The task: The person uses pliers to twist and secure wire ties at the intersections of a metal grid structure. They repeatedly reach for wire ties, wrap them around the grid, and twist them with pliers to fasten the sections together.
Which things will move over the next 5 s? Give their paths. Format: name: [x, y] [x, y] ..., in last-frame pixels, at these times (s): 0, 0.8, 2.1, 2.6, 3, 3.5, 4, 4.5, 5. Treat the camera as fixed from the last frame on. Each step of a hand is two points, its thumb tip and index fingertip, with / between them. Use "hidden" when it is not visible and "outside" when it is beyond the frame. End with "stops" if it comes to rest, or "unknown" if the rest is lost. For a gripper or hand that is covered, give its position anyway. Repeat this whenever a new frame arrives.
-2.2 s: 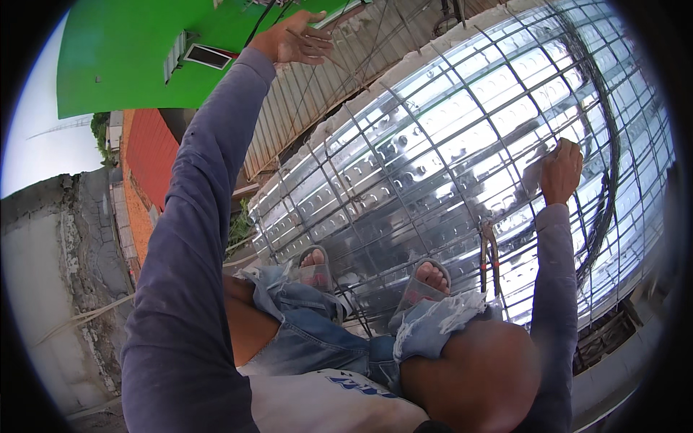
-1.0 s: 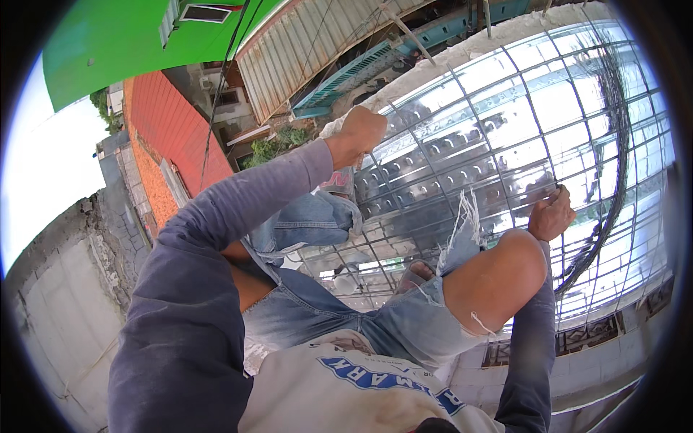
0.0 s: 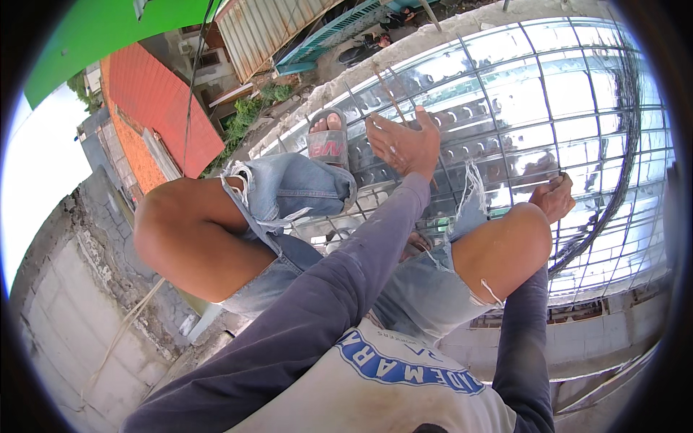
thin wire tie: hidden hidden hidden [472, 174] [480, 173] [447, 144] [434, 137] [438, 132] [436, 142]
bent rusty steel rod: [403, 117] [400, 113] [423, 126] [435, 135] [440, 131] [430, 110] stops
left hand: [419, 113]/[371, 115] [419, 106]/[371, 111] [414, 107]/[373, 88] [438, 95]/[425, 69] [436, 95]/[428, 74] [409, 117]/[412, 110] [407, 130]/[409, 130] [406, 130]/[407, 115] [416, 137]/[413, 126]
right hand: [561, 179]/[560, 174] [555, 172]/[559, 166] [563, 194]/[563, 184] [498, 198]/[488, 187] [503, 194]/[493, 183] [475, 169]/[469, 158] [463, 158]/[460, 151] [464, 156]/[465, 152] [435, 158]/[450, 158]

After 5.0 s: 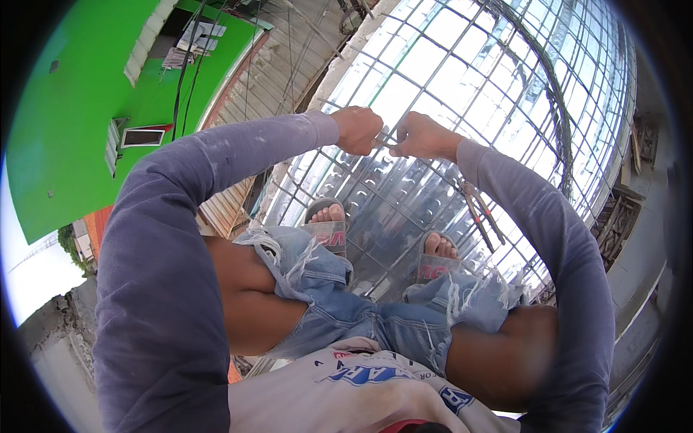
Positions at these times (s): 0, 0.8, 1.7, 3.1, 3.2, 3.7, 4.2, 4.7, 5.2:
pliers with red and black handles: [475, 210] [475, 210] [475, 210] [477, 206] [486, 208] [472, 212] [420, 152] [412, 124] [409, 122]
thin wire tie: [387, 141] [392, 146] [375, 131] [380, 138] stops
bent rusty steel rod: [372, 130] [372, 130] [368, 120] [370, 130] [370, 131] [385, 141] [340, 131] stops
left hand: [367, 142]/[360, 138] [383, 146]/[383, 140] [392, 140]/[389, 135] [359, 106]/[358, 97] [361, 89]/[354, 76] [378, 95]/[351, 77] [377, 104]/[366, 89] stops
right hand: [393, 150]/[406, 145] [404, 151]/[429, 147] [373, 129]/[386, 133] [478, 218]/[494, 207] [487, 226]/[503, 214] [481, 225]/[479, 232] [458, 172]/[431, 144] [444, 114]/[413, 117] [433, 107]/[408, 117]

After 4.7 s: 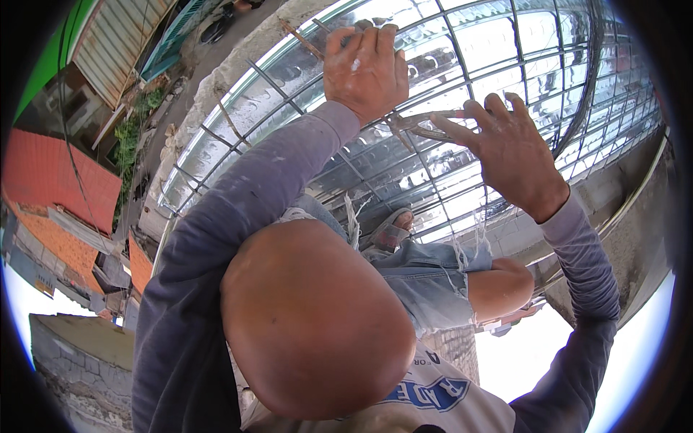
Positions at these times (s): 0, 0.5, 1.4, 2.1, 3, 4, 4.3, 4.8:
pliers with red and black handles: [439, 126] [435, 120] [449, 149] [433, 162] [432, 181] [414, 173] [432, 176] [424, 180]
right hand: [478, 138]/[443, 115] [472, 120]/[435, 108] [472, 163]/[478, 168] [451, 216]/[451, 195] [429, 222]/[444, 233] [422, 214]/[420, 220] [443, 216]/[454, 193] [424, 225]/[432, 207]

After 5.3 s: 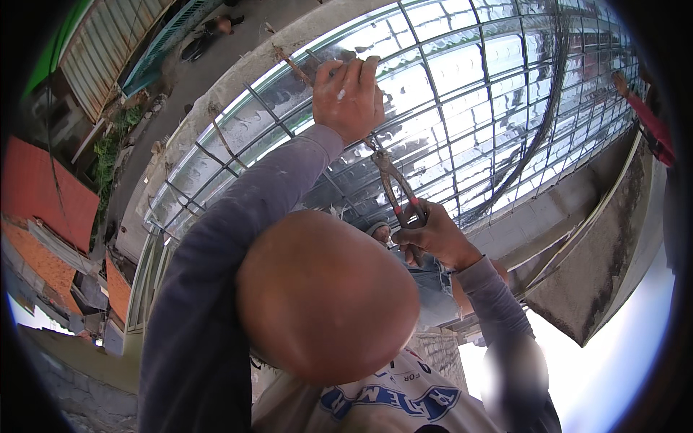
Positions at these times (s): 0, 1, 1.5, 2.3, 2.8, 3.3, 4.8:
pliers with red and black handles: [400, 193] [414, 175] [411, 183] [400, 180] [409, 172] [393, 188] [366, 198]
right hand: [395, 234]/[403, 226] [445, 199]/[446, 170] [425, 234]/[433, 229] [413, 202]/[413, 219] [420, 181]/[431, 200] [393, 229]/[396, 231] [349, 237]/[340, 230]

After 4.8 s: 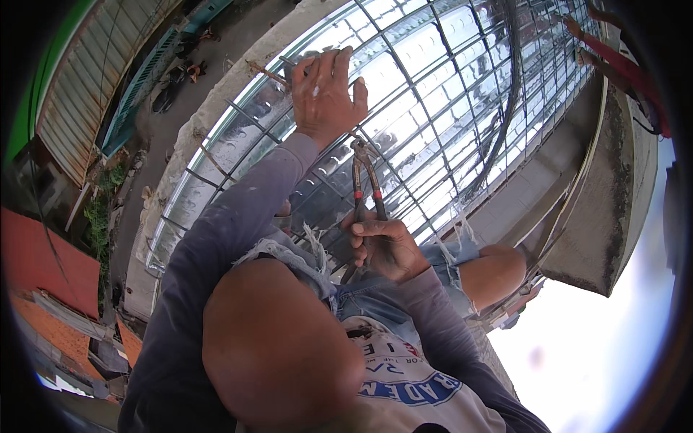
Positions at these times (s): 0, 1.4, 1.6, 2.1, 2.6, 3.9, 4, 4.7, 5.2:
pliers with red and black handles: [367, 186] [378, 188] [381, 183] [374, 191] [376, 161] [412, 159] [412, 159] [417, 155] [428, 137]
thin wire tie: [355, 134] hidden hidden hidden hidden [362, 133] [363, 133] [368, 127] hidden
bent rusty steel rod: [286, 82] [325, 91] stops
left hand: [354, 76]/[352, 54] [380, 142]/[383, 163] [373, 136]/[382, 159] [375, 147]/[384, 171] [384, 144]/[399, 164] [414, 145]/[416, 156] [413, 143]/[415, 156] [421, 141]/[430, 162] [429, 146]/[436, 127]
right hand: [358, 227]/[348, 224] [409, 357]/[400, 344] [395, 359]/[394, 345] [477, 331]/[476, 331] [405, 218]/[417, 200] [423, 179]/[439, 185] [422, 177]/[439, 183] [449, 170]/[459, 169] [460, 152]/[459, 133]

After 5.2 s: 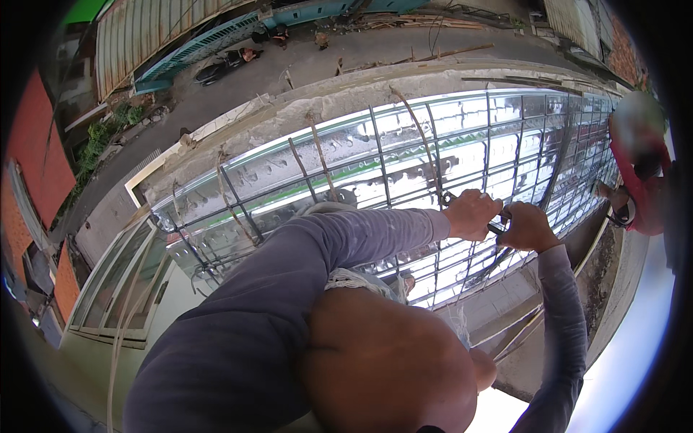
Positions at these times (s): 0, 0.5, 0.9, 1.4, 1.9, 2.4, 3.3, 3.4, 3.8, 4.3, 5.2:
pliers with red and black handles: [482, 216] [482, 225] [483, 209] [484, 206] [478, 223] [462, 258] [409, 244] [409, 247] [409, 234] [400, 252] [400, 257]
thin wire tie: hidden hidden hidden hidden hidden hidden hidden hidden [413, 239] [452, 229] [436, 169]
left hand: [479, 224]/[489, 211] [489, 237]/[484, 224] [489, 234]/[481, 226] [487, 225]/[480, 214] [474, 238]/[473, 228] [456, 247]/[445, 244] [413, 234]/[411, 230] [413, 237]/[411, 234] [407, 221]/[406, 221] [391, 247]/[379, 247] [412, 137]/[403, 134]
right hand: [504, 235]/[508, 221] [501, 240]/[505, 238] [517, 217]/[517, 207] [505, 218]/[509, 196] [490, 240]/[490, 231] [458, 281]/[468, 260] [412, 255]/[412, 250] [412, 258]/[410, 254] [420, 252]/[419, 252] [471, 232]/[464, 230] [455, 172]/[450, 176]

